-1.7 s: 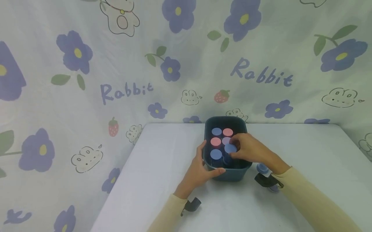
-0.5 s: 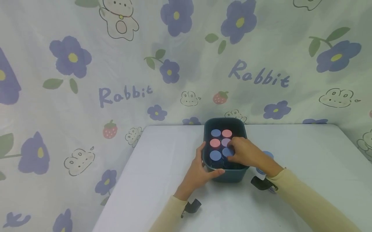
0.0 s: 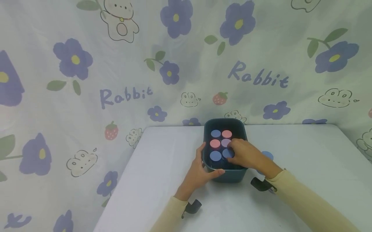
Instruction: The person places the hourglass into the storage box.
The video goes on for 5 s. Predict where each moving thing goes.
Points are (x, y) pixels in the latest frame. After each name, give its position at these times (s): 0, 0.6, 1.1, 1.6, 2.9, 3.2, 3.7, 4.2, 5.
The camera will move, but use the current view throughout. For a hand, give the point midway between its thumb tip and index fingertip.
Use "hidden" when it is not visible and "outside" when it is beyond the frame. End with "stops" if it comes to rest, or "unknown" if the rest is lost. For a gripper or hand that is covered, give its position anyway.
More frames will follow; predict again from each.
blue hourglass: (266, 160) (266, 160) (266, 160) (266, 160) (266, 160) (262, 160) (261, 160) (260, 155) (261, 146)
right hand: (222, 157) (220, 156) (221, 156) (239, 141) (258, 152) (258, 158) (258, 160) (258, 152) (261, 138)

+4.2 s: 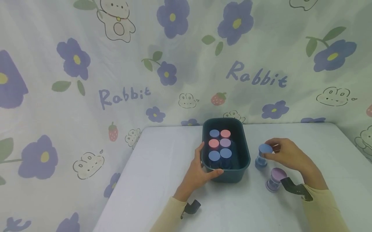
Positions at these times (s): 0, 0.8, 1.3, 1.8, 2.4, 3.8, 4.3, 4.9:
blue hourglass: (263, 156) (265, 146) (263, 142) (256, 142) (247, 141) (227, 151) (224, 155) (221, 158)
right hand: (258, 152) (261, 138) (260, 134) (253, 134) (246, 134) (223, 148) (220, 151) (214, 160)

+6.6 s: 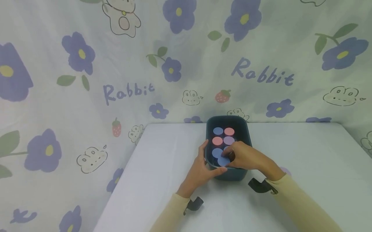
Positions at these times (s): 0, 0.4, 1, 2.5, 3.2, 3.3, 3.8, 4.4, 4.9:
right hand: (218, 164) (218, 165) (219, 165) (249, 149) (240, 158) (240, 157) (239, 157) (263, 158) (275, 175)

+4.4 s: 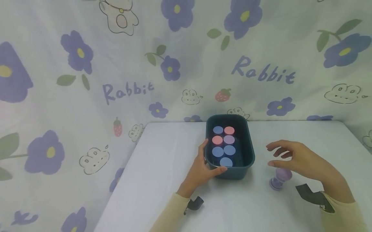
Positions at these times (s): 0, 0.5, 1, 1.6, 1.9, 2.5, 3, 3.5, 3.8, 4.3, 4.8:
purple hourglass: (280, 179) (282, 179) (282, 179) (281, 162) (280, 153) (269, 142) (255, 140) (249, 146) (246, 152) (241, 158) (241, 160)
right hand: (263, 158) (275, 175) (277, 176) (276, 159) (274, 149) (259, 136) (245, 135) (235, 146) (232, 152) (231, 160) (230, 162)

